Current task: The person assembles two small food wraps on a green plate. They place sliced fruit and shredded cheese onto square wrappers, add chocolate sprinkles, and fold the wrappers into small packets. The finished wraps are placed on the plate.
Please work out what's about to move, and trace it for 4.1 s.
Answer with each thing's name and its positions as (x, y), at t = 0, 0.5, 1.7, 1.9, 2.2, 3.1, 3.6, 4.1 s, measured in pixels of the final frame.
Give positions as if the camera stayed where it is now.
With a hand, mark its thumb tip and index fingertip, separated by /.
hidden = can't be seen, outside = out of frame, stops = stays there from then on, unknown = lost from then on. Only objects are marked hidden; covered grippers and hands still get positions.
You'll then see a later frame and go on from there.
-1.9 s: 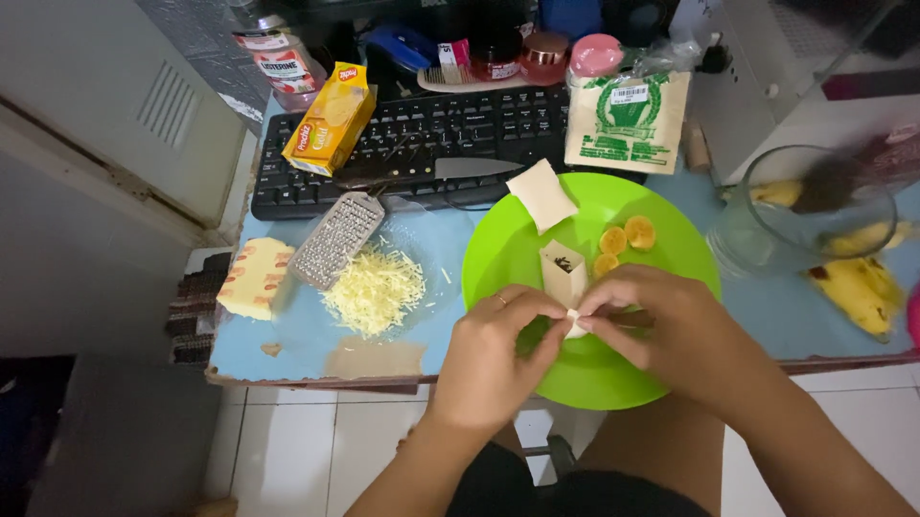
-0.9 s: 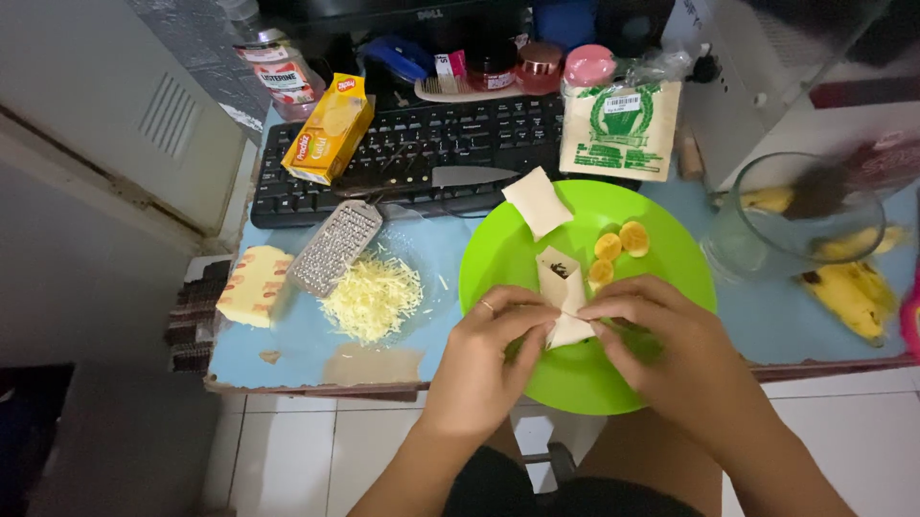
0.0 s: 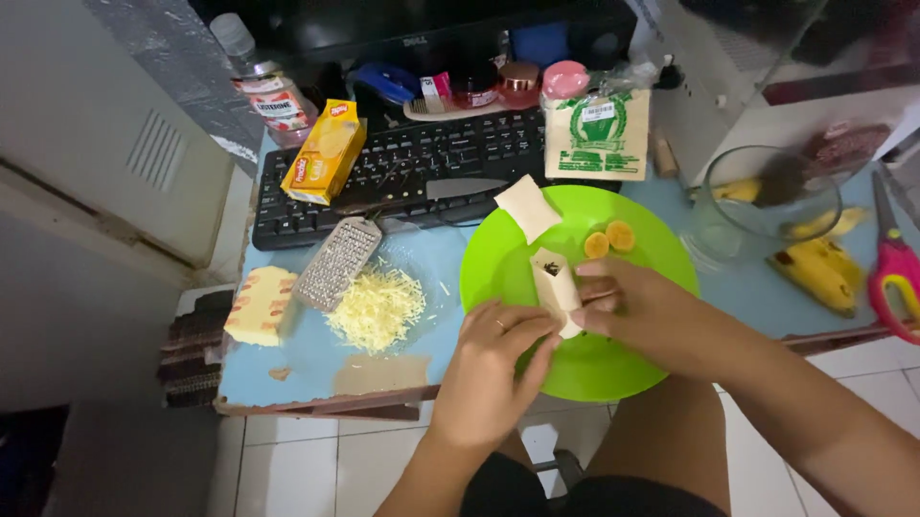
filled pastry wrap: (556, 293) (559, 290) (590, 281) (594, 283) (591, 277) (575, 283) (554, 278) (534, 305)
left hand: (552, 345)/(554, 327) (555, 351)/(558, 329) (576, 298)/(558, 231) (591, 309)/(577, 237) (604, 303)/(592, 250) (577, 307)/(568, 261) (561, 292)/(543, 252) (502, 354)/(473, 278)
right hand: (583, 316)/(571, 278) (573, 323)/(576, 281) (597, 330)/(603, 270) (599, 330)/(606, 273) (599, 328)/(605, 274) (594, 324)/(609, 275) (593, 321)/(595, 281) (582, 288)/(569, 271)

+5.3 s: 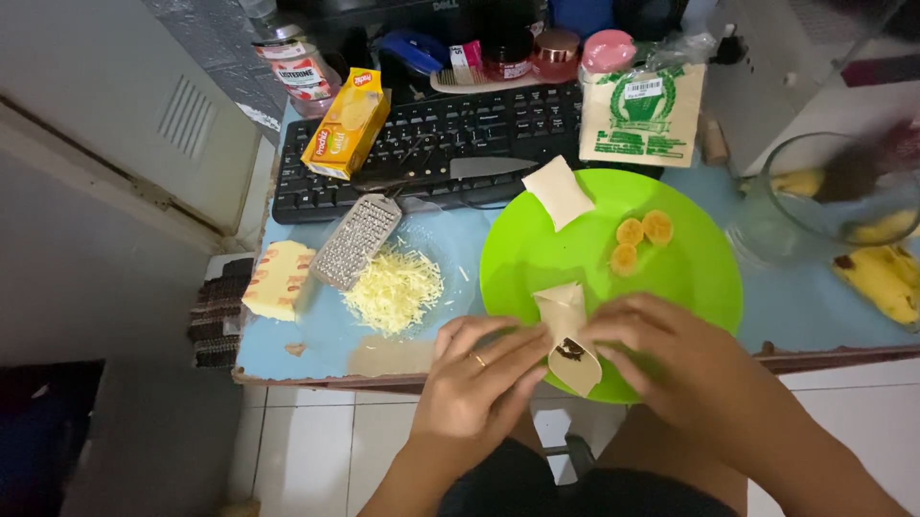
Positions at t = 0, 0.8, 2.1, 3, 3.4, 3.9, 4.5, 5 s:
left hand: (541, 373)/(545, 338) (538, 387)/(552, 369) (540, 385)/(554, 363) (561, 365)/(551, 351) (556, 366)/(555, 345) (562, 370)/(560, 349) (575, 292)/(561, 278) (582, 288)/(563, 267)
right hand: (605, 358)/(590, 335) (647, 402)/(586, 376) (616, 411)/(581, 378) (585, 369)/(591, 340) (581, 357)/(579, 338) (586, 375)/(570, 349) (591, 386)/(582, 360) (588, 385)/(582, 365)

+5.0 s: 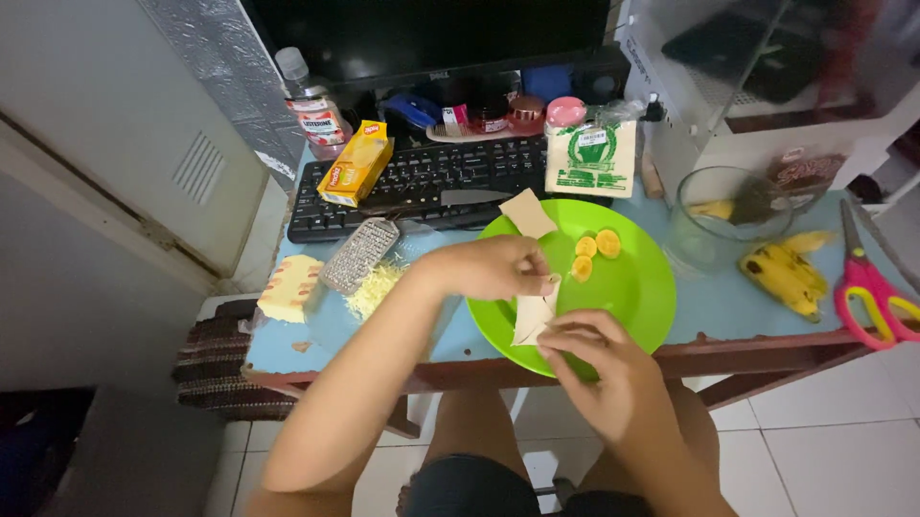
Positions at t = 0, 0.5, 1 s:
filled pastry wrap: (535, 310) (518, 271) (502, 245)
left hand: (549, 289)/(534, 277) (529, 255)/(529, 237) (502, 225)/(493, 208)
right hand: (551, 354)/(545, 337) (536, 311)/(532, 296) (523, 276)/(520, 262)

